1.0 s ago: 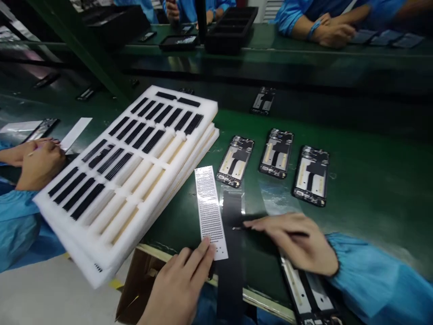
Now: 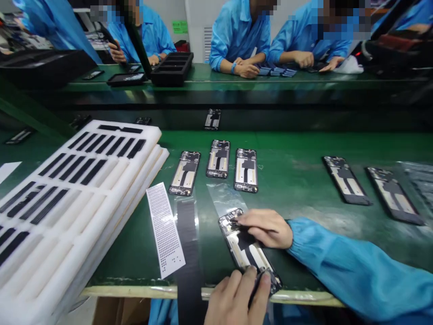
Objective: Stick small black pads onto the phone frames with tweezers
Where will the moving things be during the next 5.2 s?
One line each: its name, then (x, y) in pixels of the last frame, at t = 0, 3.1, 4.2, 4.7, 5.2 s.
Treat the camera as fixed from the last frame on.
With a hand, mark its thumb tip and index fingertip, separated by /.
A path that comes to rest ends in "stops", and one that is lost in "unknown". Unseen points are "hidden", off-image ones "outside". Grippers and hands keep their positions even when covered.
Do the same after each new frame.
black tweezers: (260, 228) hidden (208, 188) (201, 197) (221, 188)
white sheet of small black pads: (165, 228) (185, 230) (170, 212) stops
black phone frame: (249, 253) (302, 123) stops
black plastic cover piece: hidden hidden (170, 218) (166, 223) (150, 227)
left hand: (256, 295)/(266, 277) (169, 228)/(186, 208) (172, 214)/(185, 209) (170, 216)/(185, 205) (154, 217)/(163, 204)

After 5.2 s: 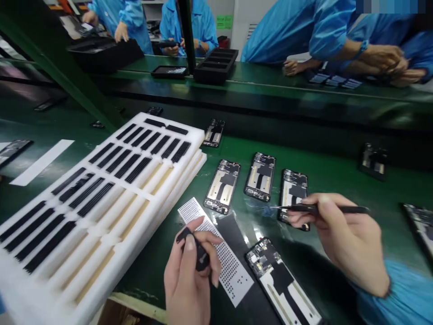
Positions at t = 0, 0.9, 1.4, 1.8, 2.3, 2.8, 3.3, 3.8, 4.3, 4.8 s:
black tweezers: (282, 223) (298, 208) (309, 206) (341, 243) (336, 244) (359, 235) (273, 273) (274, 265) (273, 272) (292, 243)
black plastic cover piece: (194, 249) (234, 231) (251, 224) (277, 243) (283, 249) (267, 260) hidden hidden hidden hidden
left hand: (199, 239)/(208, 223) (235, 235)/(255, 211) (249, 227)/(259, 212) (287, 246)/(295, 243) (294, 252)/(307, 254) (266, 260)/(273, 242) (219, 314)/(237, 289) (220, 307)/(238, 279) (217, 307)/(238, 278) (224, 317)/(233, 270)

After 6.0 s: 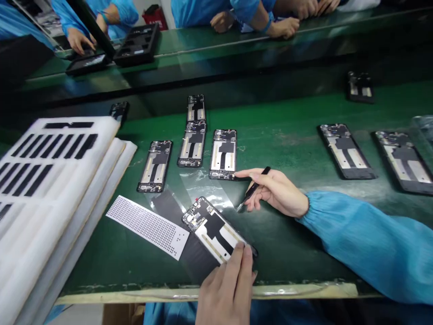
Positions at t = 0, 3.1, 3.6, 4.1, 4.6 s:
black tweezers: (253, 188) hidden (153, 181) (152, 175) (136, 201)
black phone frame: (216, 235) (263, 97) stops
bunch of black plastic cover pieces: hidden outside (126, 253) (132, 227) (98, 242)
left hand: (245, 273)/(249, 252) outside (135, 241)/(146, 223) (144, 219)/(144, 204) (81, 229)/(116, 221)
right hand: (246, 175)/(233, 177) (218, 217)/(223, 209) (137, 182)/(155, 188) (134, 174)/(144, 196) (131, 197)/(121, 215)

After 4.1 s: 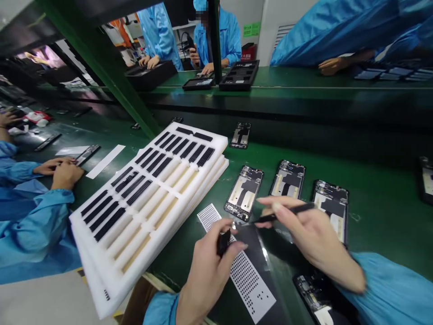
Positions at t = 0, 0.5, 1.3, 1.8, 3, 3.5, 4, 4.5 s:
black tweezers: (283, 213) (293, 248) (299, 249) (294, 246) (325, 210) (370, 261) (400, 300) (295, 276)
white sheet of small black pads: (240, 266) (240, 266) (240, 266) (240, 266) (240, 266) (240, 266) (240, 266) (234, 257)
bunch of black plastic cover pieces: (224, 242) (236, 261) (240, 260) (237, 254) (264, 237) (295, 264) (294, 281) outside
left hand: (237, 240)/(237, 224) (220, 238)/(249, 246) (224, 237)/(251, 242) (237, 243)/(251, 237) (270, 238)/(273, 220) (307, 274)/(311, 270) (304, 290)/(312, 281) (223, 316)/(249, 289)
right hand: (268, 205)/(257, 224) (283, 238)/(261, 246) (285, 237)/(264, 229) (281, 239)/(261, 230) (319, 204)/(305, 213) (347, 249)/(329, 256) (367, 293)/(345, 294) (285, 273)/(276, 282)

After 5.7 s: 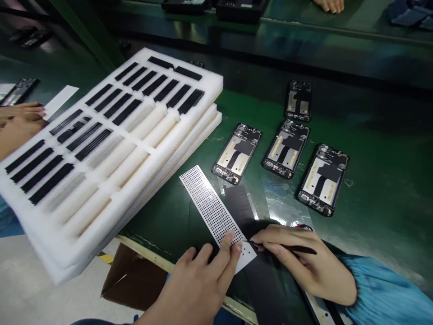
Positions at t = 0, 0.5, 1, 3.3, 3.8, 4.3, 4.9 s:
black tweezers: (284, 247) (337, 236) (335, 243) hidden hidden hidden (251, 180)
white sheet of small black pads: (216, 218) (213, 226) (213, 226) hidden hidden (206, 217) (207, 219)
black phone frame: (328, 298) (328, 298) (328, 298) hidden outside stops
black phone frame: (298, 100) (298, 100) (298, 100) (298, 100) (370, 130) (297, 263) (287, 260)
bunch of black plastic cover pieces: hidden (204, 259) (186, 249) hidden hidden (220, 224) (224, 225)
left hand: (207, 277)/(238, 247) (216, 260)/(217, 239) (196, 244)/(204, 249) unknown
right hand: (271, 247)/(251, 244) (326, 227)/(306, 224) (318, 236)/(306, 238) unknown

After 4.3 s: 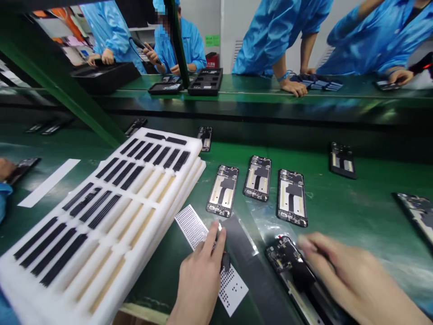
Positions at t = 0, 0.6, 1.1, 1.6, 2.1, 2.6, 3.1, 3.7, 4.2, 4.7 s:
black tweezers: hidden (240, 211) (270, 240) (278, 262) (298, 291) (286, 209) (286, 200) (284, 202) (325, 229) (337, 245)
white sheet of small black pads: (210, 259) (212, 261) (200, 237) stops
bunch of black plastic cover pieces: (225, 262) (229, 263) (216, 269) (220, 293) (215, 305) (252, 254) (254, 241) (256, 227) (276, 245) (277, 258)
left hand: (202, 262)/(222, 232) (209, 260)/(224, 232) (197, 241)/(226, 245) (201, 256)/(234, 257) (213, 281)/(228, 265) (231, 260)/(248, 232) (235, 234)/(254, 213) (243, 228)/(253, 211) (280, 249)/(295, 245) (285, 257)/(300, 270)
right hand: (298, 243)/(293, 248) (232, 207)/(230, 218) (265, 234)/(247, 232) (267, 256)/(246, 250) (295, 267)/(272, 257) (279, 202)/(275, 210) (282, 193)/(275, 204) (280, 195)/(272, 204) (315, 222)/(303, 234) (324, 235)/(314, 246)

